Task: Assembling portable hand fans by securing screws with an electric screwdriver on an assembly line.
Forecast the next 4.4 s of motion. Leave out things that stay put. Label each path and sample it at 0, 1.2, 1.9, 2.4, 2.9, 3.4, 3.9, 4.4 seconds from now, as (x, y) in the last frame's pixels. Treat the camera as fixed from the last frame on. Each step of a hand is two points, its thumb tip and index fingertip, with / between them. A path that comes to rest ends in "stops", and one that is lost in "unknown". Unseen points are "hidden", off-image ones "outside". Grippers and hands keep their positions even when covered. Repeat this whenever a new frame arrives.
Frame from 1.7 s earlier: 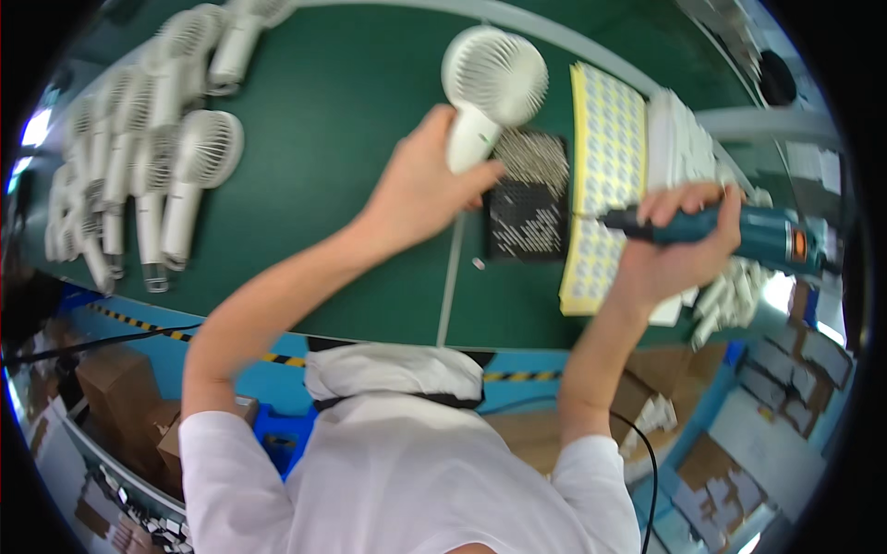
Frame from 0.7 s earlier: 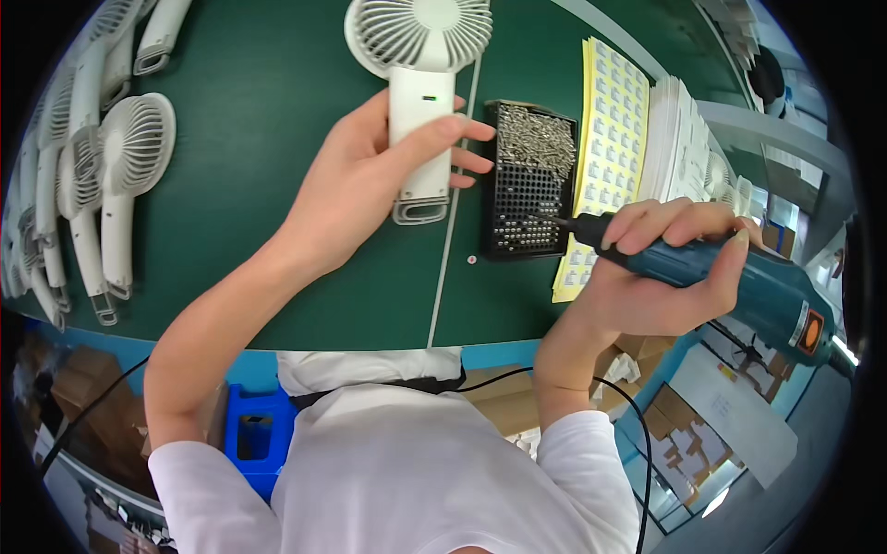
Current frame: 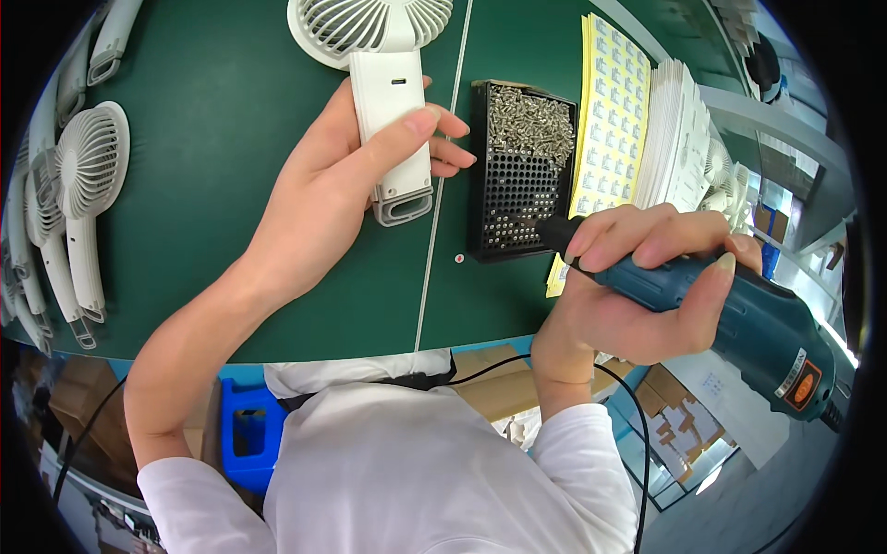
teal electric screwdriver: (700, 305) (695, 375) (646, 389) (675, 390) (763, 211) (593, 329) (763, 345) (772, 283)
white portable hand fan: (384, 76) (429, 97) (431, 90) (433, 87) (322, 66) stops
left hand: (421, 110)/(431, 84) (462, 146)/(463, 131) (469, 150)/(464, 139) (466, 143)/(454, 119) (371, 112)/(240, 49) unknown
right hand: (736, 289)/(744, 225) (759, 413)/(787, 337) (706, 436)/(758, 352) (742, 424)/(768, 357) (743, 168)/(730, 156) (572, 249)/(585, 226) (737, 360)/(744, 334) (772, 250)/(775, 212)

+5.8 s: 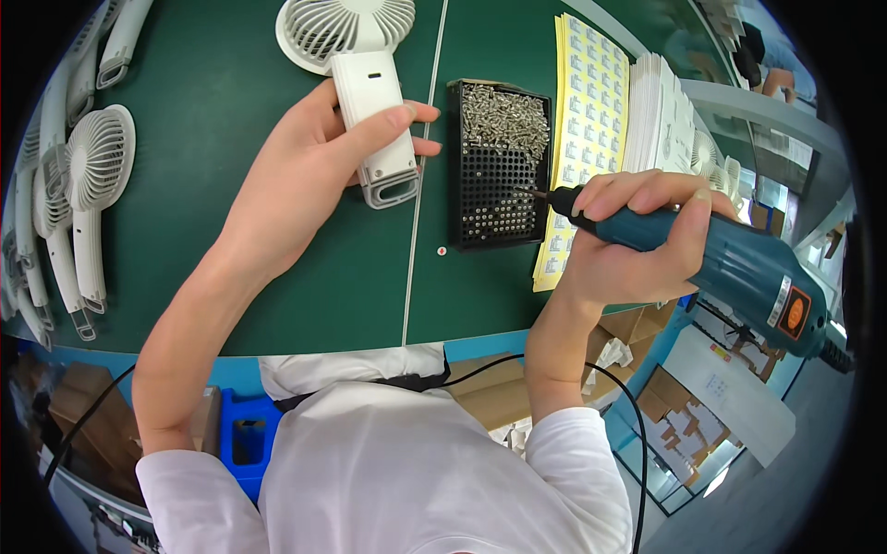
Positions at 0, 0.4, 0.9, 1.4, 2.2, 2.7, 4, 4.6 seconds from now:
teal electric screwdriver: (700, 252) (706, 258) (698, 309) (644, 318) (635, 298) (654, 339) (602, 348) (612, 335)
white portable hand fan: (363, 76) (376, 102) (381, 104) (378, 105) (374, 109) (366, 102) (382, 107) (381, 107)
left hand: (411, 107)/(409, 91) (421, 144)/(418, 124) (419, 153)/(422, 134) (419, 155)/(424, 137) (418, 158)/(420, 137) (428, 193)/(422, 130) (427, 172)/(417, 129) (424, 169)/(417, 125)
right hand: (711, 208)/(699, 186) (716, 208)/(696, 193) (765, 318)/(756, 260) (726, 334)/(721, 244) (726, 317)/(711, 233) (732, 392)/(739, 305) (682, 411)/(692, 297) (694, 383)/(699, 277)

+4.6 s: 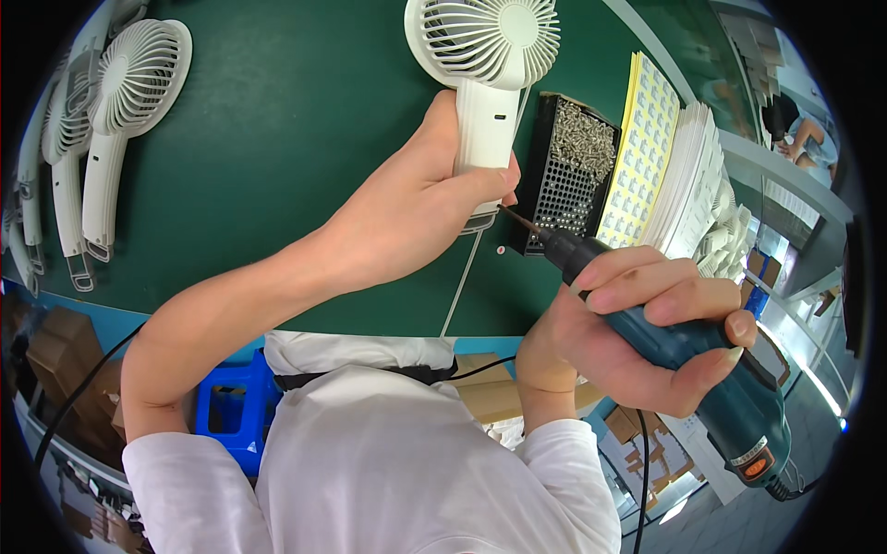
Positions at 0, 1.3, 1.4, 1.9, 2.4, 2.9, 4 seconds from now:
teal electric screwdriver: (676, 349) (757, 253) (765, 253) (758, 274) (751, 254) (720, 236) (701, 213)
white portable hand fan: (486, 97) (750, 170) (727, 181) (730, 222) (728, 221) hidden hidden
left hand: (517, 169)/(506, 123) (703, 161)/(692, 123) (707, 205)/(693, 165) (717, 247)/(710, 231) (724, 205)/(719, 190) unknown
right hand: (729, 392)/(746, 314) (758, 291)/(748, 250) (744, 328)/(738, 285) (727, 364)/(717, 322) (726, 330)/(717, 289) (753, 233)/(748, 213) (739, 202)/(727, 183)

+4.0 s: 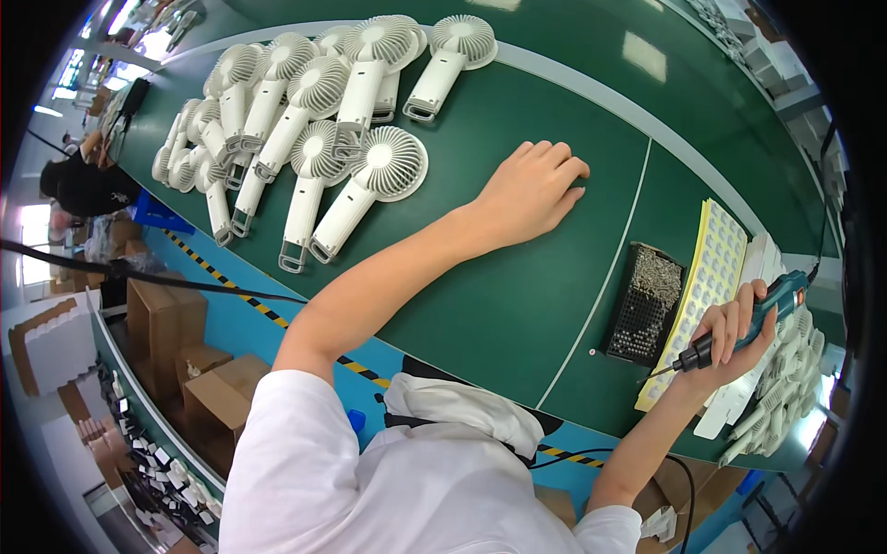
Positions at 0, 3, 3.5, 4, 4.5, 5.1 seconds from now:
teal electric screwdriver: (741, 325) (742, 303) (737, 309) (742, 308) (740, 308) (754, 308)
right hand: (773, 309)/(761, 295) (745, 288)/(736, 275) (754, 295)/(743, 279) (749, 294)/(737, 281) (762, 294)/(750, 280) (757, 297)/(748, 285)

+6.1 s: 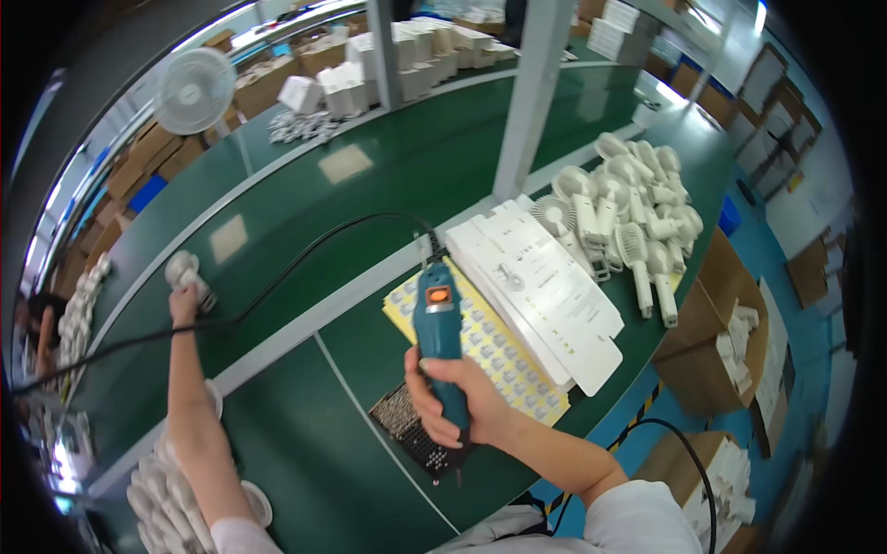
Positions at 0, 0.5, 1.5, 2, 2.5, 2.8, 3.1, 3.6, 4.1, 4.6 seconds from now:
teal electric screwdriver: (442, 349) (452, 357) (503, 392) (498, 386) (487, 401) (493, 404) (473, 459) (437, 496) (414, 513) (477, 482)
white portable hand fan: (188, 280) (229, 291) (297, 468) (321, 472) (317, 476) (307, 492) (307, 493) (312, 490) (299, 485) (307, 477)
left hand: (190, 282)/(187, 291) (241, 297)/(242, 295) (343, 445)/(329, 424) (353, 446)/(364, 424) (354, 446)/(365, 427) (365, 449)/(372, 432) stops
right hand: (428, 361)/(410, 371) (452, 350)/(420, 357) (455, 380)/(459, 346) (449, 378)/(468, 337) (447, 384)/(455, 361) (469, 384)/(463, 373) (467, 444)/(447, 428) (443, 496)/(397, 472) (411, 505)/(393, 479) (471, 466)/(458, 438)

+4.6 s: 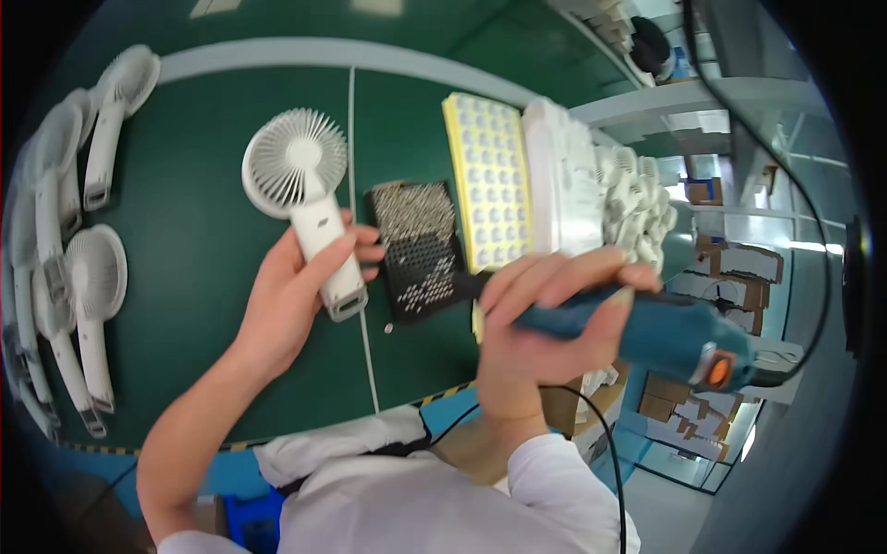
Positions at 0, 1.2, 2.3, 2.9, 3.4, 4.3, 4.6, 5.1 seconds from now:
teal electric screwdriver: (624, 325) (589, 308) (645, 319) (577, 214) (584, 178) (582, 134) (581, 118) (554, 112)
white portable hand fan: (310, 205) (308, 213) (330, 210) (335, 199) (330, 190) (423, 240) stops
left hand: (347, 233)/(354, 216) (349, 229)/(358, 213) (330, 243)/(337, 222) (324, 238)/(325, 215) (321, 233)/(319, 202) (498, 421)/(530, 393) (575, 518)/(582, 507) (575, 491)/(577, 486)
right hand: (639, 301)/(628, 262) (639, 284)/(618, 249) (535, 247)/(587, 223) (529, 174)/(558, 174) (530, 154)/(549, 155) (582, 148)/(584, 155) (551, 130)/(559, 139) (533, 129)/(543, 137)

